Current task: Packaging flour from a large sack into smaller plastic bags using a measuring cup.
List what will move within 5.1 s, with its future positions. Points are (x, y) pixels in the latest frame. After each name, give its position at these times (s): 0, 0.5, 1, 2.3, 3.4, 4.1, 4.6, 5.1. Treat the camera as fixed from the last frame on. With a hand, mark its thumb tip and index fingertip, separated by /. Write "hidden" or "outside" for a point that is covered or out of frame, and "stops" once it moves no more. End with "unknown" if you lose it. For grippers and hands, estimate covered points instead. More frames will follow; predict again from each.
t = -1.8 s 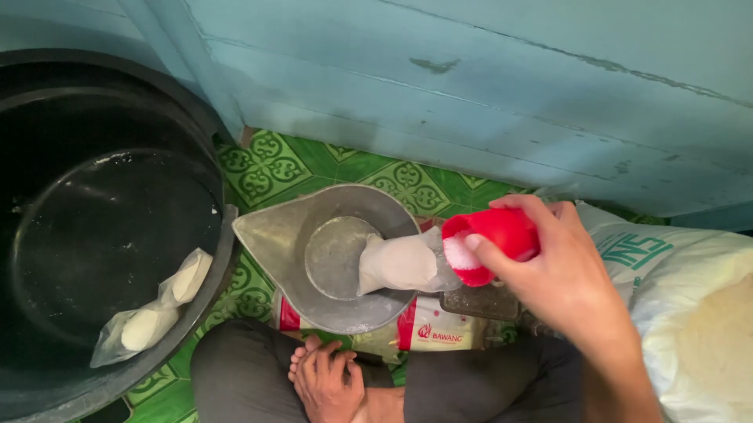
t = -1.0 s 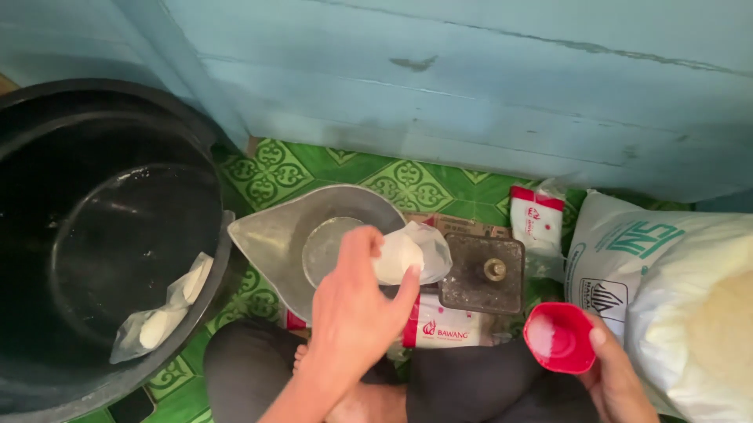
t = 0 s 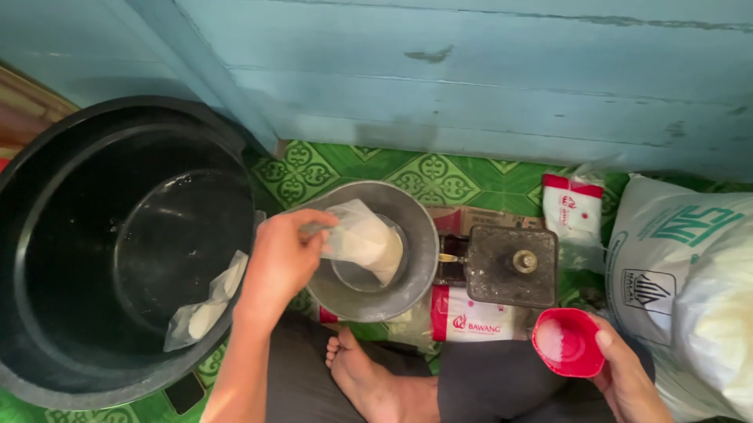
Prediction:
red plastic cup: (569, 342) (567, 342) (572, 345) (549, 275) (460, 217) (453, 221) stops
open clear plastic bag of flour: (362, 241) (360, 243) (403, 238) (412, 250) stops
left hand: (317, 242)/(332, 227) (316, 245)/(327, 220) (372, 244)/(385, 231) (394, 365)/(385, 353) (390, 372)/(376, 355) stops
right hand: (603, 334)/(573, 316) (601, 335)/(570, 316) (607, 337)/(576, 318) (574, 276)/(569, 240) (426, 239)/(464, 183) (422, 245)/(456, 187) stops

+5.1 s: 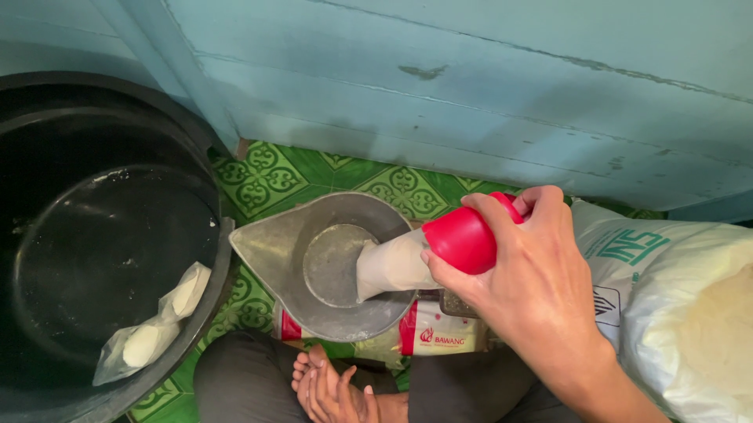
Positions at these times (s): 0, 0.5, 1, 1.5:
red plastic cup: (467, 236) (493, 238) (470, 238) (471, 234)
right hand: (436, 260)/(471, 203) (470, 249)/(499, 204) (435, 261)/(475, 207) (438, 257)/(477, 202)

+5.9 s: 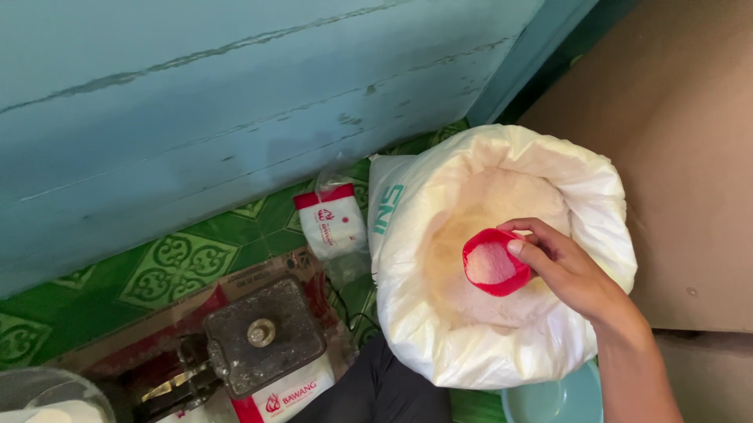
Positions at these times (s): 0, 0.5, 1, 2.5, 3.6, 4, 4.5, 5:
red plastic cup: (498, 261) (403, 294) (157, 392) outside outside outside outside outside
right hand: (518, 247)/(502, 234) (424, 278)/(405, 249) (148, 395)/(173, 325) outside/(15, 380) outside/(4, 392) outside/(5, 388) outside/(21, 381) outside

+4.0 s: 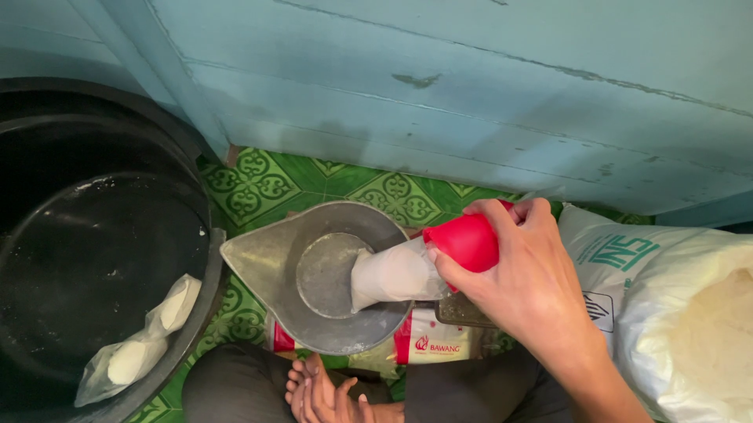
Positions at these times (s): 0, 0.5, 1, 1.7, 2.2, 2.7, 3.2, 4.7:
red plastic cup: (466, 243) (471, 246) (467, 242) (471, 243) (465, 244) (481, 253) (548, 298) (565, 343)
right hand: (435, 257)/(474, 214) (440, 257)/(480, 215) (436, 256)/(477, 214) (440, 254)/(481, 214) (435, 255)/(475, 214) (484, 249)/(492, 218) (582, 289)/(553, 260) (601, 337)/(568, 311)

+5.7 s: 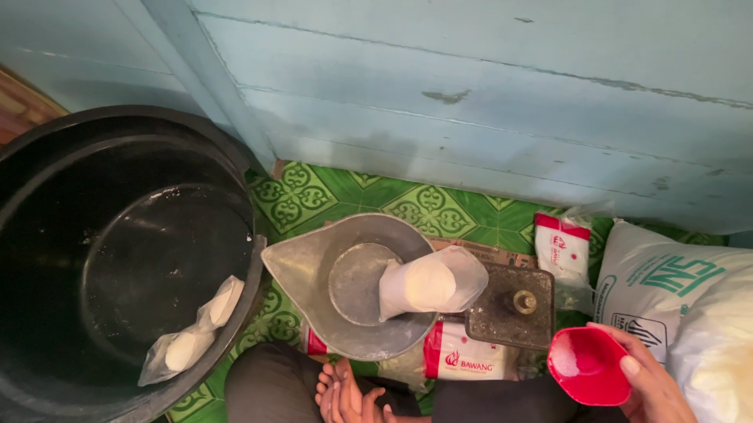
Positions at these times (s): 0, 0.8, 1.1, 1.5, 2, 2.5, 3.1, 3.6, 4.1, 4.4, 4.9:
red plastic cup: (589, 365) (583, 359) (572, 321) (536, 282) (524, 278) (523, 275) (508, 261) (497, 256) (489, 255) (491, 256) (517, 264)
right hand: (626, 362)/(595, 331) (614, 357)/(590, 323) (606, 324)/(590, 283) (557, 287)/(558, 241) (541, 283)/(543, 238) (537, 280)/(541, 236) (494, 277)/(516, 226) (473, 273)/(505, 222) (464, 273)/(494, 222) (467, 270)/(498, 221) (524, 264)/(530, 226)

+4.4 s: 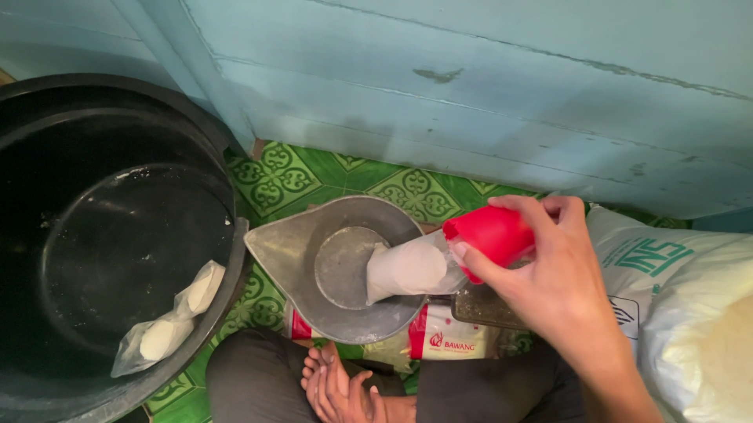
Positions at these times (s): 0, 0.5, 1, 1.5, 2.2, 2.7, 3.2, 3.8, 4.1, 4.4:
red plastic cup: (488, 240) (513, 248) (524, 249) (523, 249) (519, 248) (518, 248) (517, 249) stops
right hand: (464, 255)/(496, 204) (521, 248)/(527, 209) (536, 247)/(540, 211) (534, 245)/(538, 210) (529, 246)/(535, 210) (527, 247)/(533, 211) (526, 247)/(531, 210) (522, 247)/(530, 208) (519, 248)/(527, 209) (514, 249)/(526, 209)

